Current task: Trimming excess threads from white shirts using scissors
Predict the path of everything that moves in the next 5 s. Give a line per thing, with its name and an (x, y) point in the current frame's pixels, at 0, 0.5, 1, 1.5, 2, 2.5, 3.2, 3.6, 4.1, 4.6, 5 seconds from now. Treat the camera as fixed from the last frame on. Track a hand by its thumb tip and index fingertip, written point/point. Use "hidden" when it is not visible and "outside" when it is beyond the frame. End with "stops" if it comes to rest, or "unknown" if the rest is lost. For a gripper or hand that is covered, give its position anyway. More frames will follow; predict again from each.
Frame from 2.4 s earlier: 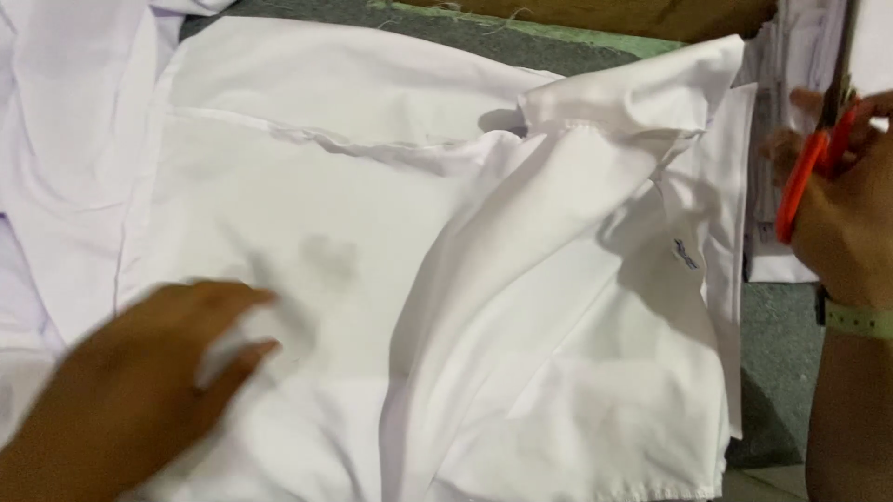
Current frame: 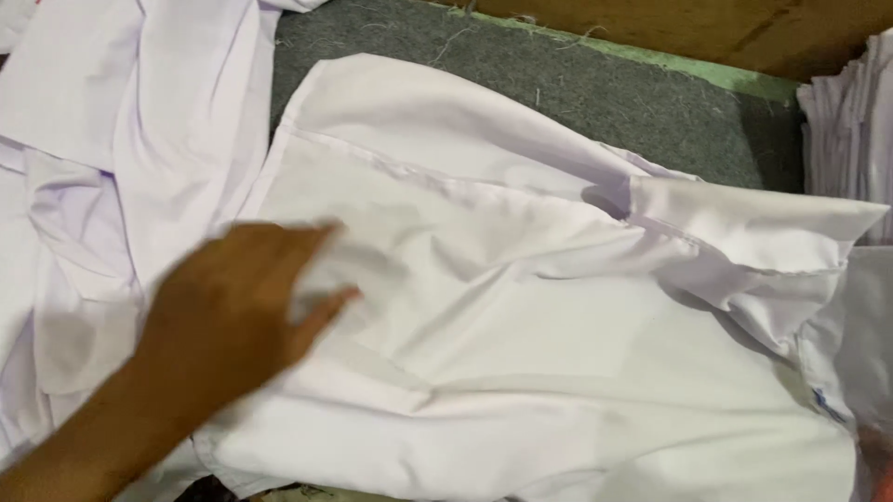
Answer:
red-handled scissors: hidden hidden outside outside outside (832, 197) (805, 199) outside (859, 175) (837, 189) (877, 313)
white short-sleeved shirt with blue label: hidden (468, 360) (477, 378) (493, 346) (474, 309) (493, 299) (502, 296) (536, 319) (502, 304) (475, 306) (495, 307)
left hand: (351, 308)/(335, 245) (185, 387)/(162, 397) (338, 222)/(337, 162) (286, 87)/(282, 84) (539, 183)/(545, 128) (667, 122)/(659, 118) (590, 27)/outside (676, 37)/(717, 19) (635, 182)/(552, 69) (602, 214)/(612, 104) (545, 373)/(546, 366)

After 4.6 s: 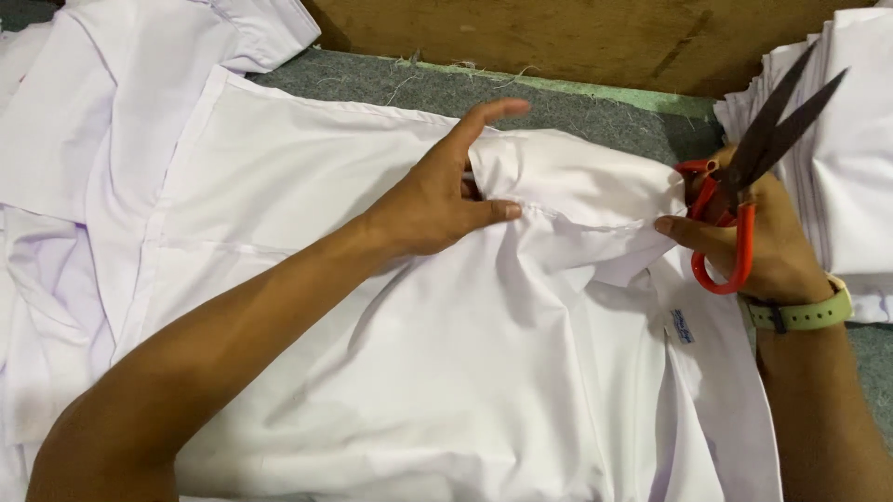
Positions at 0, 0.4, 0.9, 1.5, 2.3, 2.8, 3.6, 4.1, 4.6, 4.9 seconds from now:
red-handled scissors: (734, 179) (777, 281) (764, 296) (619, 361) (725, 384) (692, 362) (712, 212) (690, 170) (645, 134) (571, 247)
white short-sleeved shirt with blue label: (426, 307) (436, 301) (436, 308) (427, 318) (420, 328) (427, 330) (422, 324) (422, 298) (414, 291) (414, 291)
left hand: (522, 211)/(520, 118) (480, 355)/(483, 350) (422, 438)/(449, 434) (281, 259)/(301, 255) (274, 319)/(275, 282) (313, 175)/(306, 128) (254, 116)/(255, 106) (242, 99)/(231, 94) (458, 268)/(479, 245) (461, 294)/(469, 281)
right hand: (662, 222)/(690, 179) (732, 293)/(752, 264) (728, 306)/(770, 292) (617, 376)/(634, 347) (692, 419)/(721, 377) (666, 391)/(713, 327) (695, 235)/(751, 206) (703, 189)/(739, 159) (597, 155)/(648, 127) (544, 276)/(573, 246)

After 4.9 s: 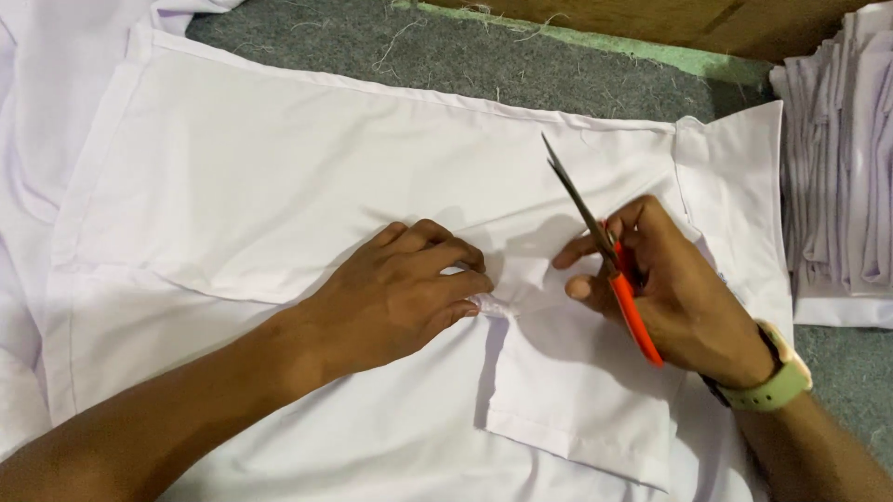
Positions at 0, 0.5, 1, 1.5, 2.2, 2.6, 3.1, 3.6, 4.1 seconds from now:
red-handled scissors: (610, 254) (600, 332) (624, 336) (610, 326) (605, 327) (593, 324) (584, 324) (582, 325) (605, 312)
white short-sleeved shirt with blue label: (419, 300) (429, 291) (440, 290) stops
left hand: (473, 304)/(482, 287) (463, 291)/(470, 292) (480, 278)/(495, 288) (482, 277)/(501, 290) (472, 277)/(499, 286) (482, 279)/(502, 290) (486, 282)/(503, 291) (481, 278)/(502, 289) (445, 242)/(461, 243)
right hand: (575, 287)/(612, 253) (599, 362)/(619, 299) (646, 367)/(622, 305) (627, 364)/(608, 305) (612, 364)/(606, 303) (603, 353)/(600, 298) (594, 355)/(595, 294) (601, 347)/(595, 293) (624, 341)/(612, 284)

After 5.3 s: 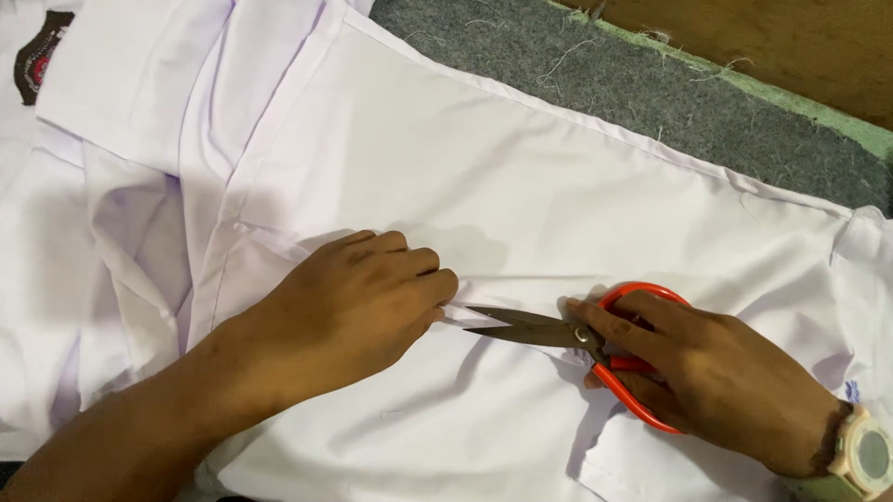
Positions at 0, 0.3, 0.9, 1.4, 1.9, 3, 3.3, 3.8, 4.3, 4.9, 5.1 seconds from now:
red-handled scissors: (582, 335) (566, 337) (554, 336) (549, 335) (570, 318) (574, 303) (551, 332) stops
left hand: (432, 304)/(422, 312) (430, 295)/(419, 310) (443, 292)/(427, 298) (434, 290)/(431, 303) (429, 255)/(434, 266) (415, 250)/(422, 252) (421, 314)/(427, 299) (433, 290)/(413, 303) (427, 282)/(414, 295) (421, 288)/(402, 303) (420, 291)/(405, 299)
right hand: (606, 372)/(565, 305) (618, 380)/(569, 310) (596, 378)/(561, 310) (594, 377)/(554, 311) (600, 353)/(570, 298) (602, 341)/(572, 291) (578, 368)/(557, 314) (579, 376)/(551, 319) (590, 380)/(557, 316) stops

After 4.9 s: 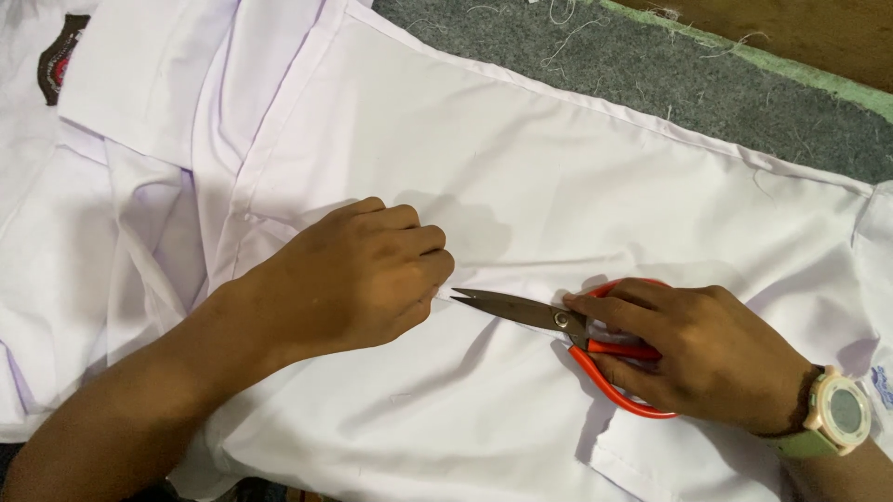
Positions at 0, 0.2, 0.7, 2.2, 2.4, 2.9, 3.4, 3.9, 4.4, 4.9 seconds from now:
red-handled scissors: (562, 319) (562, 319) (561, 319) (563, 319) (564, 319) (566, 321) (538, 310) (441, 277) (430, 284) (425, 279)
white short-sleeved shirt with blue label: (530, 310) (531, 311) (529, 311) (529, 312) (529, 312) (529, 312) (522, 305) (509, 303) (519, 300) (523, 293)
left hand: (426, 272)/(407, 287) (425, 275)/(410, 283) (428, 276)/(409, 288) (402, 240)/(403, 252) (420, 146)/(421, 147) (382, 18)/outside (286, 271)/(282, 260) (291, 249)/(317, 221) (273, 222)/(282, 249) (266, 225)/(274, 233)
right hand: (597, 365)/(565, 299) (598, 361)/(566, 299) (598, 362)/(565, 296) (598, 362)/(568, 297) (598, 363)/(567, 298) (592, 359)/(567, 298) (573, 351)/(558, 289) (476, 316)/(454, 256) (464, 321)/(436, 263) (461, 316)/(436, 260)

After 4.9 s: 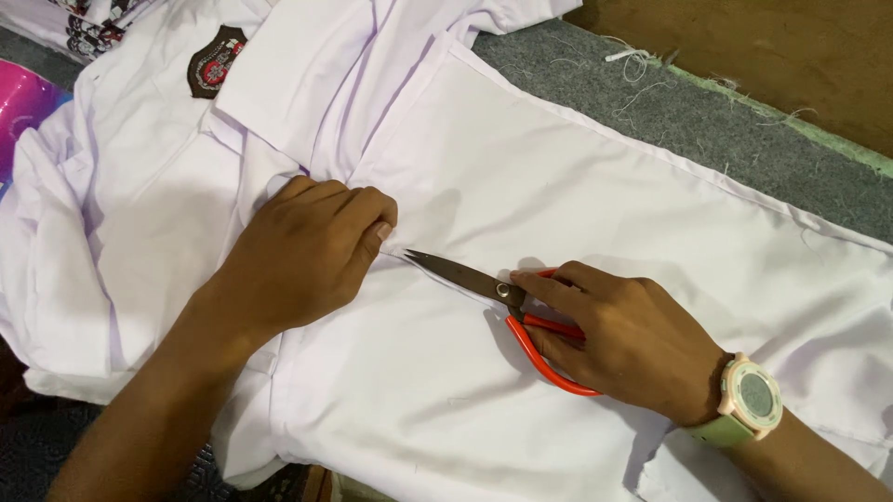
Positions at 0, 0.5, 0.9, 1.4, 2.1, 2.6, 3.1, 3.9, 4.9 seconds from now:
red-handled scissors: (504, 291) (749, 299) (808, 350) (817, 379) (798, 456) (788, 446) (796, 451) (800, 460) (789, 449)
white short-sleeved shirt with blue label: (579, 321) (581, 345) stops
left hand: (376, 223)/(378, 232) (481, 133)/(599, 70) (682, 400)/(703, 363) (718, 414)/(717, 389) (712, 374)/(702, 379) (719, 371)/(707, 374) (723, 372)/(708, 372) (727, 372)/(708, 379) (729, 372)/(716, 377)
right hand: (534, 329)/(517, 275) (764, 354)/(769, 291) (811, 393)/(826, 336) (829, 429)/(832, 366) outside/(806, 443) (829, 499)/(793, 434) outside/(805, 438) outside/(811, 442) outside/(807, 441)

